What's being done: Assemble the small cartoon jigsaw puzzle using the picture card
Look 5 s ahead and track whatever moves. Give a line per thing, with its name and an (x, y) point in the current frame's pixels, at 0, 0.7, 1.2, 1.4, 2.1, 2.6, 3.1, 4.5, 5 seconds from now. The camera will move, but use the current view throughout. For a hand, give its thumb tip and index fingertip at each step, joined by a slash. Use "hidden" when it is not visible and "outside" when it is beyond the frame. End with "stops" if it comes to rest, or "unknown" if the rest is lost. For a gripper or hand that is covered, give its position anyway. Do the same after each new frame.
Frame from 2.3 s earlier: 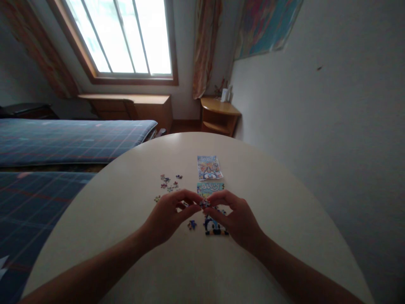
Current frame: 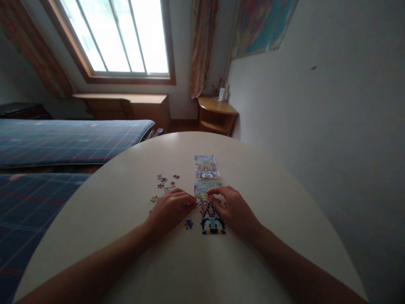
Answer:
blue and pink jigsaw piece: (197, 206) (197, 207) (199, 214) (198, 216) stops
left hand: (194, 205)/(196, 206) (194, 206)/(197, 208) (192, 221)/(196, 223) (193, 220)/(196, 222) (194, 219)/(196, 221) (194, 221)/(199, 223) (192, 220)/(198, 220) (162, 187)/(161, 183) (160, 204)/(160, 201)
right hand: (213, 198)/(207, 195) (210, 205)/(204, 201) (208, 206)/(203, 205) stops

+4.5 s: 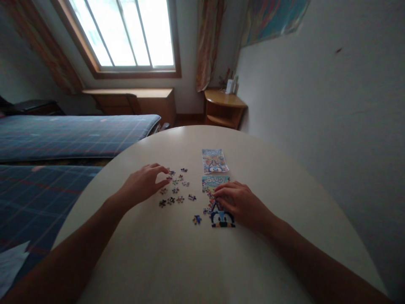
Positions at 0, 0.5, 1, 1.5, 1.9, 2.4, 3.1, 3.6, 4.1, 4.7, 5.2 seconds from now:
multicolored jigsaw piece: (180, 199) (180, 199) (181, 199) (184, 201) (195, 205) (208, 202) (213, 196) (215, 192) (216, 192) (222, 186) (221, 184)
left hand: (169, 180)/(169, 176) (168, 196)/(168, 194) (179, 202)/(178, 198) (180, 202)/(182, 200) (193, 204)/(195, 206) (206, 203)/(205, 203) (210, 196)/(210, 197) (212, 192)/(214, 191) (211, 193)/(214, 193) (212, 198)/(216, 189) (213, 200)/(217, 194)
right hand: (217, 199)/(212, 198) (218, 199)/(213, 199) (218, 199)/(213, 199) (217, 199)/(212, 198) (212, 203)/(209, 201) (209, 205)/(208, 205) (214, 198)/(212, 198) (218, 192)/(216, 192) (217, 194)/(214, 194) (225, 187)/(223, 187) (224, 186)/(220, 184)

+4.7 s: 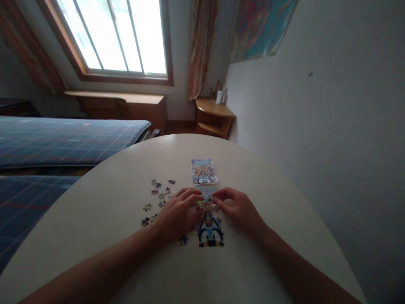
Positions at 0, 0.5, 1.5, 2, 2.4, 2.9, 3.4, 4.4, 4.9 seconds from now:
multicolored jigsaw piece: (211, 198) (210, 196) (203, 200) (205, 200) (204, 201) stops
left hand: (200, 211)/(205, 202) (202, 214)/(206, 207) (198, 201)/(201, 200) (197, 203)/(200, 200) (198, 202)/(199, 201) (199, 203)/(201, 203) (199, 204)/(200, 204) stops
right hand: (214, 200)/(211, 199) (213, 198)/(209, 196) (206, 208)/(202, 198) stops

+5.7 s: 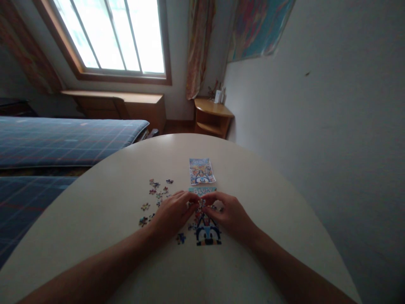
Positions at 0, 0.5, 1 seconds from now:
multicolored jigsaw piece: (202, 203) (212, 201) (213, 204)
left hand: (194, 203)/(196, 202) (198, 210)/(201, 202) (200, 217)/(209, 210)
right hand: (205, 208)/(201, 200) (213, 206)/(209, 199) (216, 205)/(209, 199)

